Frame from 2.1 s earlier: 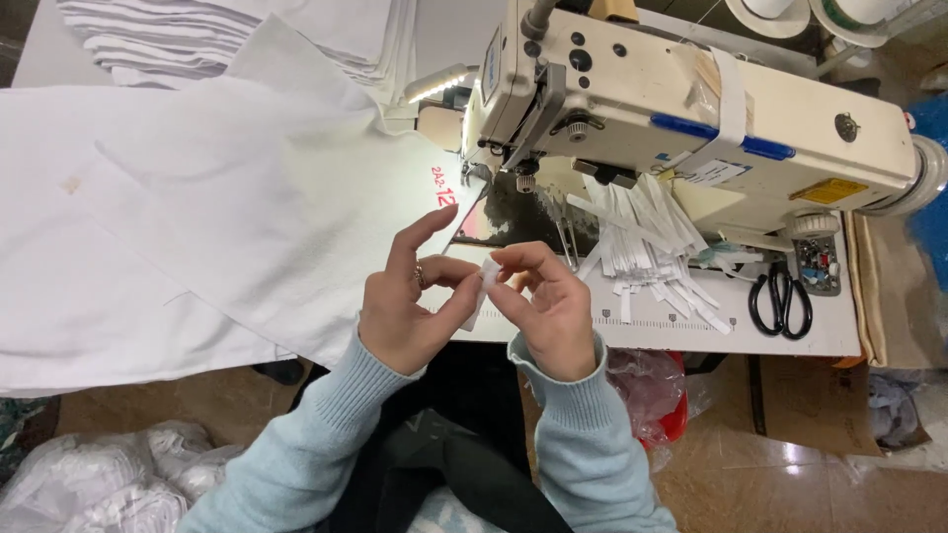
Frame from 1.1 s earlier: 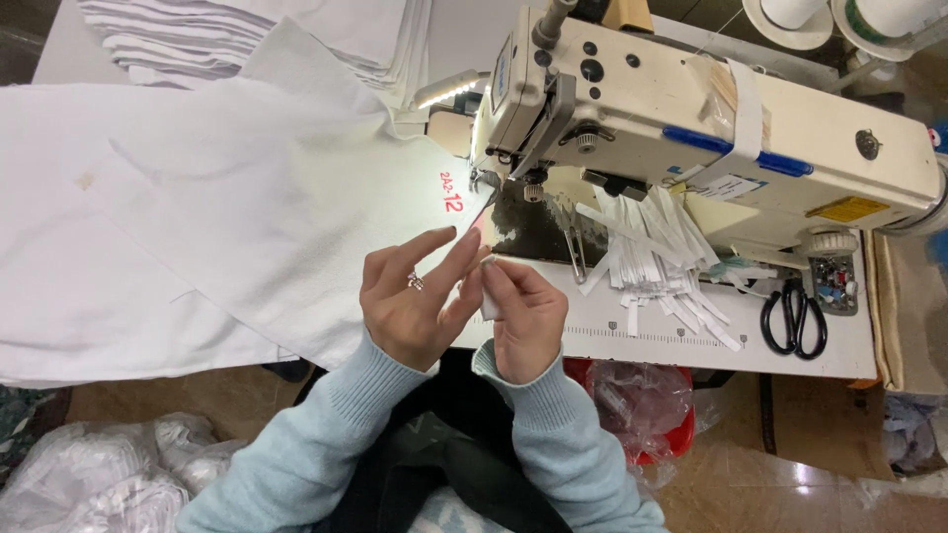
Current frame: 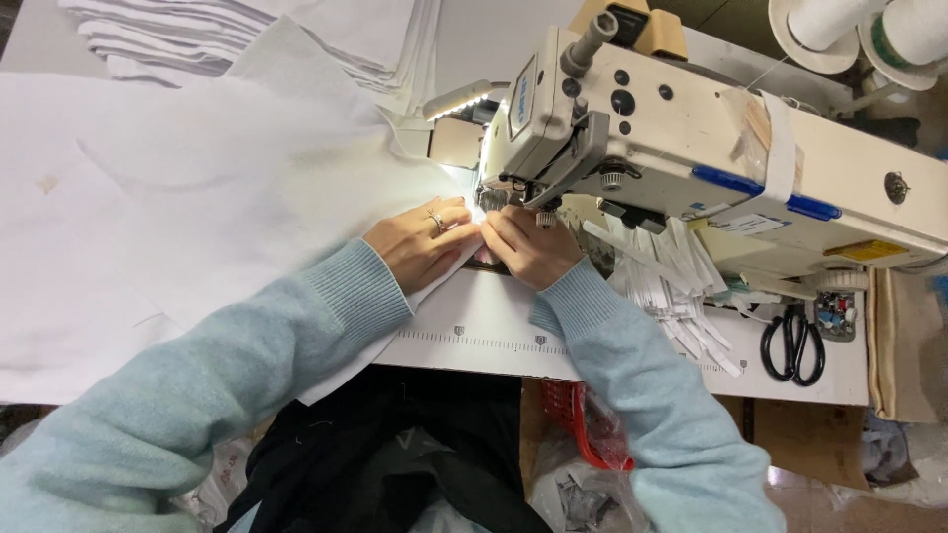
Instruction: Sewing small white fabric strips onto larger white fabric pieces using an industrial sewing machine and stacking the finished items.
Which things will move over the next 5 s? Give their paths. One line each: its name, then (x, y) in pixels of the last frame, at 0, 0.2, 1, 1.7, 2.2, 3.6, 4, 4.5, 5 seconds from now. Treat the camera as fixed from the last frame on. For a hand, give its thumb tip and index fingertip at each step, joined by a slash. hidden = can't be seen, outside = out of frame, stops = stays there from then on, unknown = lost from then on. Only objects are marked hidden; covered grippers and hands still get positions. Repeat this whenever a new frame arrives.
white fabric piece marked 2A2-12: (289, 207) (290, 206) (286, 194) (289, 199) (309, 212) outside outside outside outside
small white fabric strip: (480, 218) (481, 216) (484, 206) (488, 204) outside stops
left hand: (461, 253)/(475, 227) (462, 253)/(475, 225) (457, 228)/(472, 208) (455, 227)/(466, 209) (309, 176)/(308, 130) outside outside outside outside
right hand: (491, 235)/(484, 222) (486, 237)/(484, 224) (502, 222)/(487, 207) (533, 190)/(516, 209) (481, 298)/(472, 282) outside (381, 22)/outside outside outside

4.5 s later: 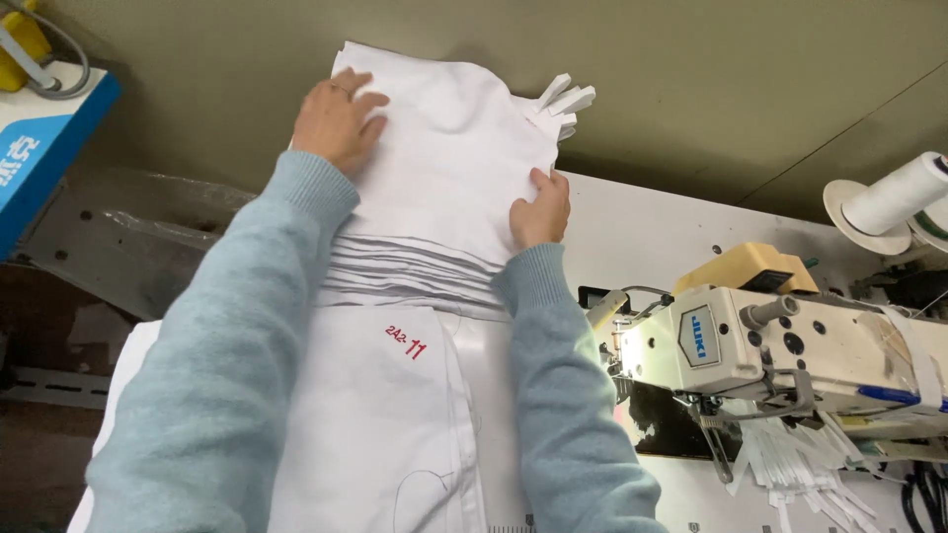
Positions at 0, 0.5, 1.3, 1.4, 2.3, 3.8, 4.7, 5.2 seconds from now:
white fabric piece marked 2A2-12: (441, 151) (429, 146) (437, 203) stops
white fabric piece marked 2A2-11: (326, 432) (326, 432) (308, 479) (288, 488) (500, 509) (456, 437) (536, 491) (536, 491)
left hand: (381, 117)/(383, 99) (398, 156)/(387, 122) (354, 303)/(355, 284) (312, 369)/(312, 332) (537, 339)/(524, 344) (585, 410)/(598, 363) (690, 531)/(692, 512) (689, 520)/(682, 489)
right hand: (526, 201)/(536, 174) (476, 135)/(512, 115) (417, 346)/(440, 334) (420, 348)/(439, 327) (644, 461)/(657, 456) (597, 428)/(601, 396) (740, 500)/(746, 489) outside

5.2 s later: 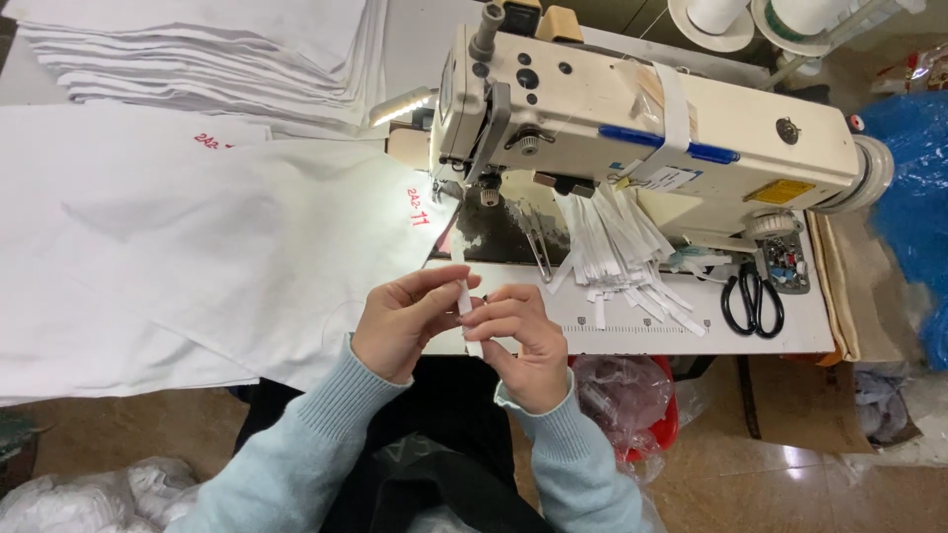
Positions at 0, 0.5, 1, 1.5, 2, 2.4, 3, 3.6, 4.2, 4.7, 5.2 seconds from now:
white fabric piece marked 2A2-11: (267, 249) (267, 249) (267, 249) (267, 249) (267, 249) (267, 249) (261, 247) (255, 243) (248, 224) stops
small white fabric strip: (465, 299) (463, 305) (469, 310) (458, 335) (471, 318) (466, 308) (439, 205) (434, 202) (433, 185) (439, 188) (446, 194)
left hand: (459, 286)/(464, 268) (457, 296)/(405, 223) (456, 304)/(403, 224) (458, 319)/(408, 220) (458, 301)/(409, 216) (449, 274)/(454, 241) (417, 245)/(430, 223) (411, 249)/(434, 217) (409, 228)/(435, 196) stops
right hand: (469, 339)/(467, 337) (464, 303)/(467, 316) (469, 303)/(470, 317) (465, 313)/(472, 312) (498, 308)/(489, 265) (463, 280)/(461, 278) (446, 219)/(448, 206) (452, 231)/(441, 216) (445, 221)/(434, 195) (475, 196)/(475, 180) (486, 207)/(491, 189)

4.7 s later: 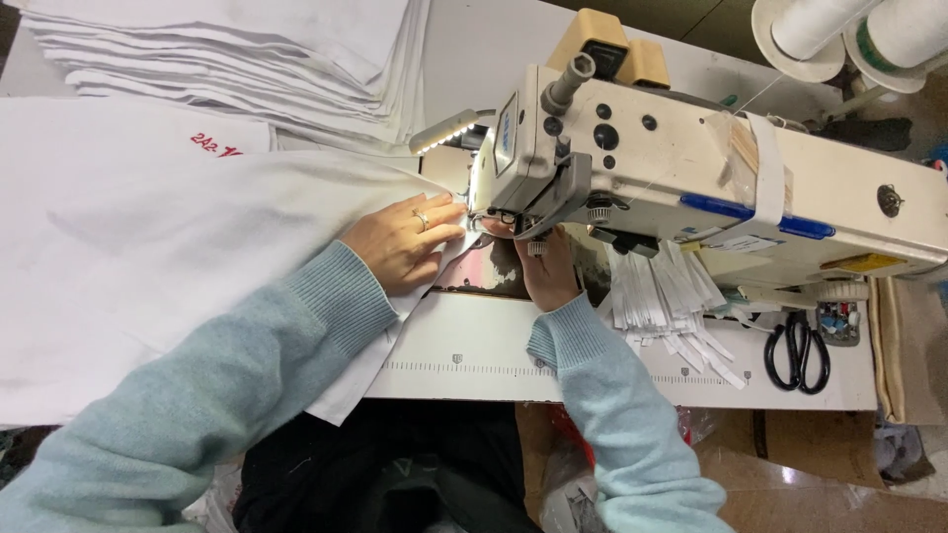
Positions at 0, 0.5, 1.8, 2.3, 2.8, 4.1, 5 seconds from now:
white fabric piece marked 2A2-11: (267, 252) (270, 252) (278, 279) (104, 65) outside outside outside
white fabric piece marked 2A2-10: (52, 269) (52, 269) (52, 269) (52, 269) (52, 269) (82, 275) (287, 333)
small white fabric strip: (477, 222) (480, 219) (478, 239) (437, 29) outside outside hidden
left hand: (440, 258)/(463, 229) (437, 252)/(463, 226) (93, 255)/(37, 245) outside unknown
right hand: (513, 227)/(513, 208) (520, 232)/(527, 212) (381, 374)/(364, 354) outside outside (225, 166)/(250, 158) (484, 300)/(494, 279)

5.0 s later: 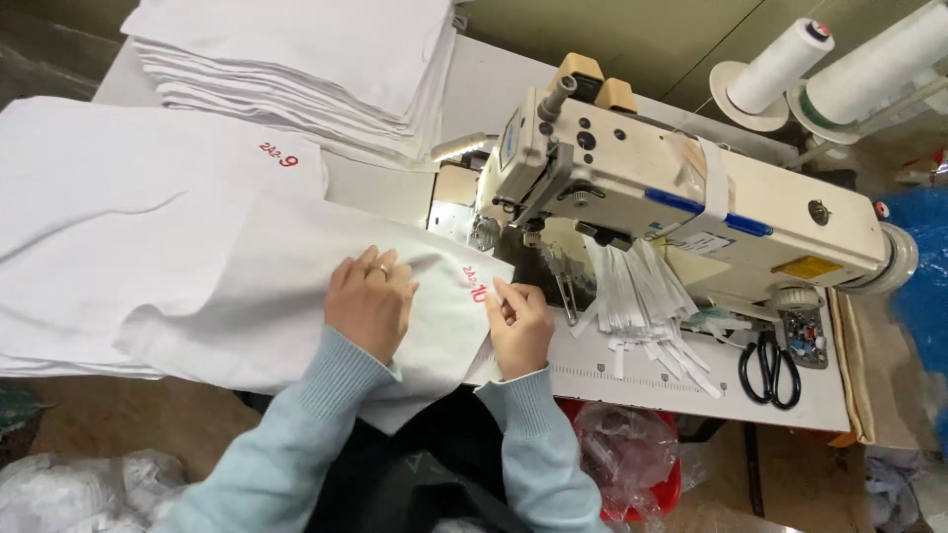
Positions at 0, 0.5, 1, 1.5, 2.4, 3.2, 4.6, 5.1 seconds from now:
white fabric piece marked 2A2-10: (318, 303) (340, 299) (360, 212) (346, 211) (362, 216) stops
small white fabric strip: hidden hidden hidden hidden hidden (505, 319) (486, 320) (482, 345)
small LED work lamp: (461, 145) (461, 145) (461, 145) (463, 179) (468, 169) stops
left hand: (403, 280)/(403, 266) (288, 222)/(263, 224) (418, 165)/(420, 138) (449, 199)/(449, 162) (445, 256)/(435, 212) (504, 288)/(472, 288) (484, 306)/(450, 298) (487, 319)/(455, 296)
right hand: (488, 295)/(498, 277) (482, 301)/(490, 278) (451, 282)/(471, 253) (456, 267)/(475, 240) (636, 276)/(656, 267) (504, 341)/(511, 338) (488, 316)/(494, 315) (498, 317)/(497, 318)

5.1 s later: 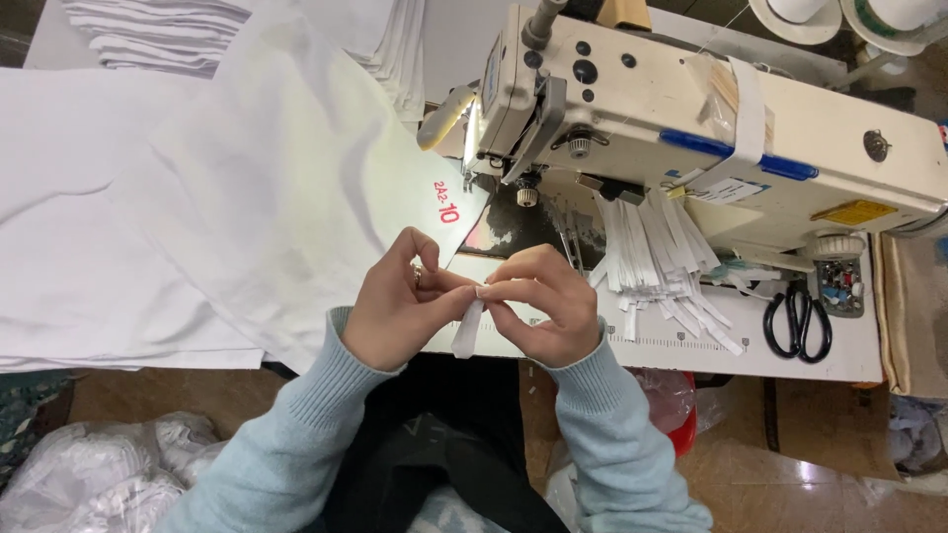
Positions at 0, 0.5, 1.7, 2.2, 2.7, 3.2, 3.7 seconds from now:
white fabric piece marked 2A2-10: (308, 185) (308, 185) (285, 179) stops
small white fabric strip: (468, 323) (480, 282) (475, 206) (470, 188) (476, 189) (475, 185) (490, 191)
left hand: (474, 293)/(438, 269) (483, 251)/(442, 261) (456, 245)/(469, 215) (447, 220)/(464, 194) (444, 221)/(461, 192) (444, 215)/(458, 189) (421, 214)/(432, 191)
right hand: (483, 292)/(483, 295) (494, 270)/(489, 251) (483, 216)/(483, 213) (474, 218)/(471, 195) (497, 199)/(483, 194) (503, 174)/(483, 176) (516, 202)/(506, 202)

